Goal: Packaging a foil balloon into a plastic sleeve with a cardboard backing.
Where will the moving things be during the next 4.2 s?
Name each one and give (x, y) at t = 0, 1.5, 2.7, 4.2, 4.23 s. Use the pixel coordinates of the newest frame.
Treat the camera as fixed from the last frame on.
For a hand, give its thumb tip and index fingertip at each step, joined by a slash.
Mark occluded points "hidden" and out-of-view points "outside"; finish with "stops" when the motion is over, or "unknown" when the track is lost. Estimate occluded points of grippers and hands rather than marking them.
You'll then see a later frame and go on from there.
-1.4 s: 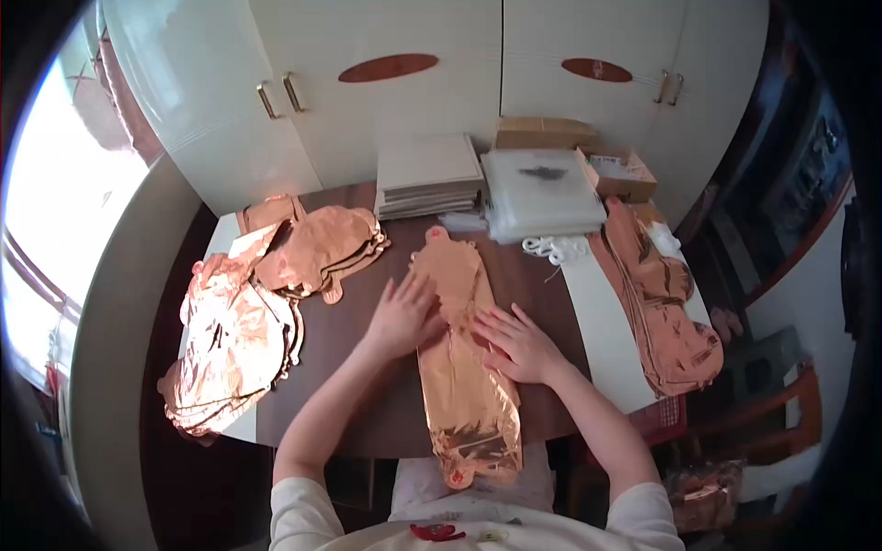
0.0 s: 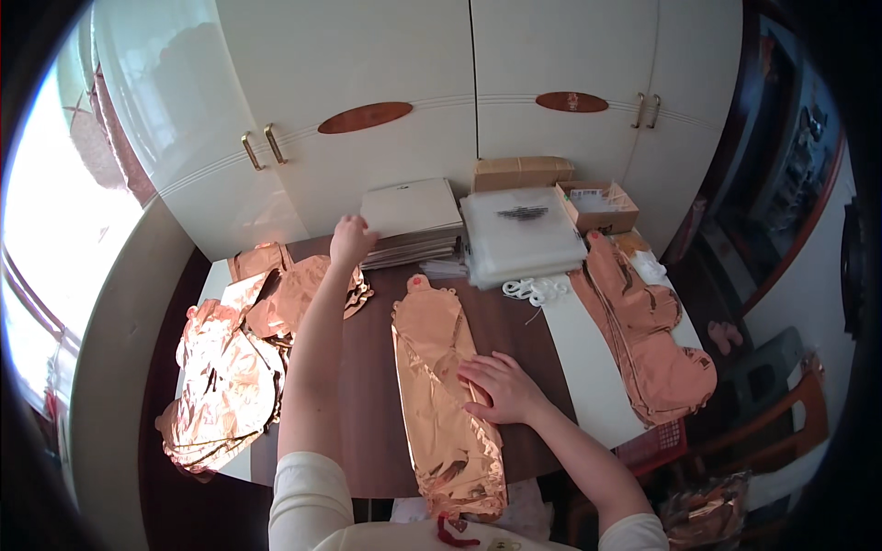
long rose-gold foil balloon: (441, 386) (441, 386) (441, 386) (458, 466) (458, 467)
grey cardboard backing sheet: (409, 207) (404, 207) (434, 362) (444, 400) (444, 400)
left hand: (373, 235)/(362, 225) (363, 242)/(367, 233) (386, 422)/(389, 413) (426, 488)/(425, 442) (427, 489)/(426, 442)
right hand: (465, 407)/(462, 369) (461, 408)/(457, 375) (503, 356)/(501, 329) (496, 514)/(473, 511) (498, 512)/(475, 506)

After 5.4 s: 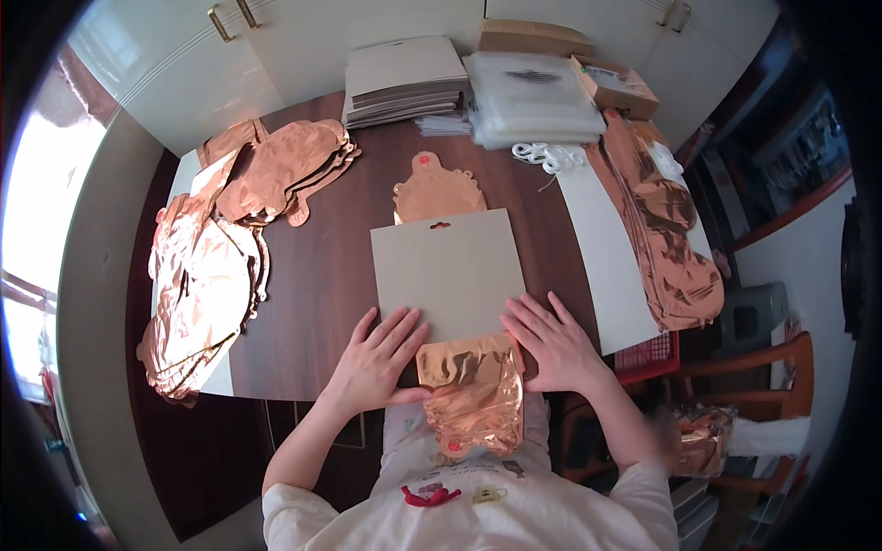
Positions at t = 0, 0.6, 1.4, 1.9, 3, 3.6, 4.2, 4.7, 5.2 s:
long rose-gold foil balloon: (466, 365) (467, 365) (463, 344) (453, 272) (455, 305) (456, 311) (453, 309) (455, 306) (447, 301)
grey cardboard backing sheet: (449, 275) (448, 275) (448, 272) (389, 265) (393, 300) (391, 302) (390, 314) (389, 312) (384, 295)
left hand: (434, 393)/(423, 324) (427, 410)/(434, 338) (416, 345)/(416, 333) (414, 325)/(408, 321) (409, 358)/(407, 346) (409, 356)/(400, 349) (471, 426)/(462, 380) (469, 418)/(469, 366) (430, 387)/(406, 333)

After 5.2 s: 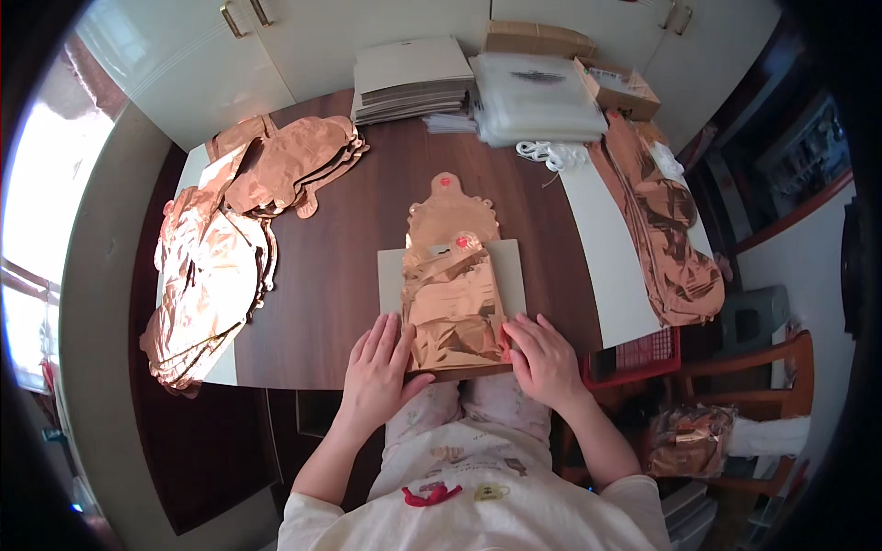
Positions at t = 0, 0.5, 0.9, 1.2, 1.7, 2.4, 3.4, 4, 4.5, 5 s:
grey cardboard backing sheet: (390, 287) (382, 290) (384, 293) (385, 292) (387, 294) (387, 302) stops
left hand: (434, 379)/(411, 325) (430, 371)/(405, 324) (431, 372)/(406, 324) (428, 369)/(404, 324) (424, 359)/(404, 322) (484, 403)/(468, 344) (477, 409)/(471, 341) (475, 410)/(475, 342) (473, 407)/(460, 340) (461, 405)/(424, 331)
right hand: (514, 349)/(509, 322) (486, 311)/(499, 276) (492, 311)/(498, 283) (495, 311)/(497, 282) (498, 310)/(494, 279) (497, 311)/(492, 278) (515, 333)/(524, 281) (493, 364)/(499, 332) (473, 389)/(479, 340) (481, 376)/(486, 336)

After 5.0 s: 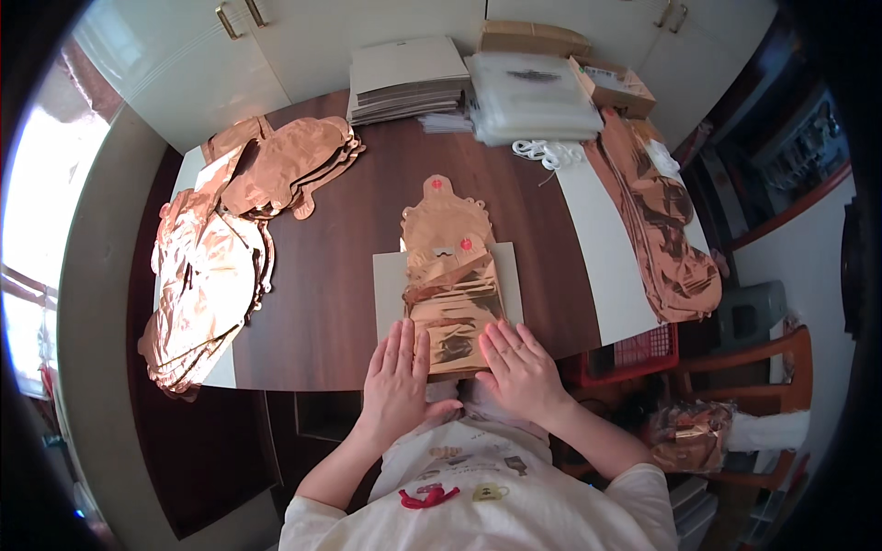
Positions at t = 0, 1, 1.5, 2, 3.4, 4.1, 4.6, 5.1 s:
long rose-gold foil balloon: (451, 292) (447, 284) (448, 285) (453, 284) (443, 275) (443, 287) stops
grey cardboard backing sheet: (389, 296) (389, 296) (389, 296) (389, 304) (550, 230) stops
left hand: (460, 404)/(421, 331) (483, 408)/(471, 338) (483, 405)/(472, 335) (484, 403)/(473, 333) (492, 401)/(479, 338) (390, 297)/(403, 269) (407, 259)/(409, 246) (406, 276)/(407, 264)
right hand: (479, 375)/(483, 335) (475, 310)/(478, 274) (484, 247)/(486, 212) (500, 249)/(504, 242) (456, 319)/(460, 272) unknown

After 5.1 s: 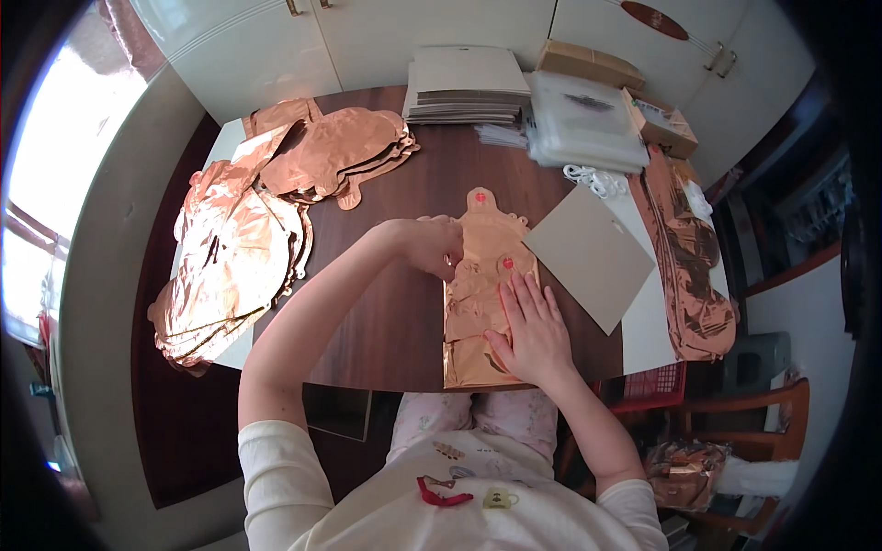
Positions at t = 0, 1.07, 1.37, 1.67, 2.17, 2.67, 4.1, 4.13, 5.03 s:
left hand: (444, 282)/(446, 270) (429, 346)/(445, 302) (425, 372)/(444, 341) (429, 399)/(454, 372) (424, 408)/(459, 382) (416, 409)/(452, 376) (430, 333)/(446, 276) (430, 329)/(445, 272) (505, 409)/(497, 351)

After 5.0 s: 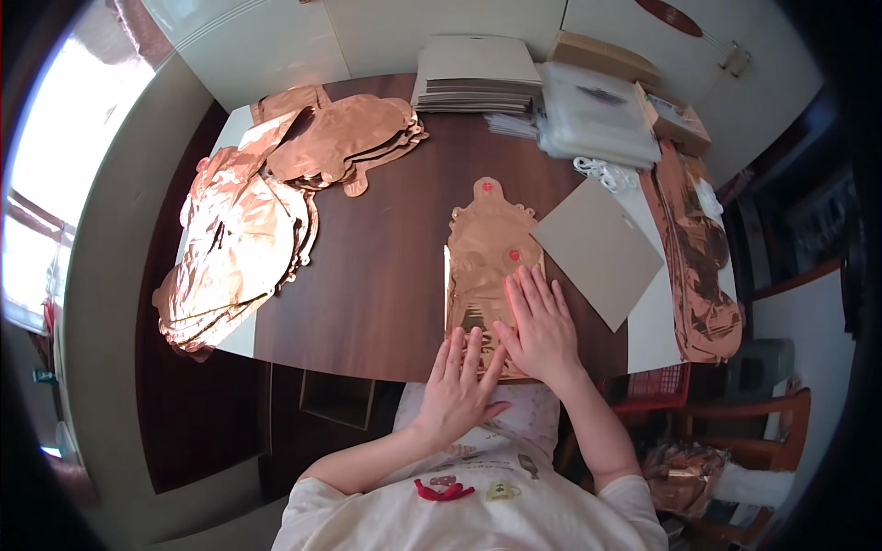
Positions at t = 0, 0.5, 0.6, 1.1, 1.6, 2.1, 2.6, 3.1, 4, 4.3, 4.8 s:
long rose-gold foil balloon: (489, 285) (500, 287) (502, 287) (498, 237) (498, 237) (498, 237) (498, 237) (498, 237) (493, 250) stops
grey cardboard backing sheet: (598, 251) (598, 251) (598, 251) (598, 251) (599, 244) (546, 344) (492, 366) (492, 365) (497, 345) stops
right hand: (498, 323)/(513, 276) (525, 331)/(538, 285) (528, 323)/(535, 283) (562, 254)/(577, 209) (603, 236)/(634, 202) (553, 267)/(555, 267) (477, 299)/(480, 280) (452, 280)/(447, 255) (496, 242)/(500, 195) (508, 225)/(512, 177) (512, 237)/(507, 217)

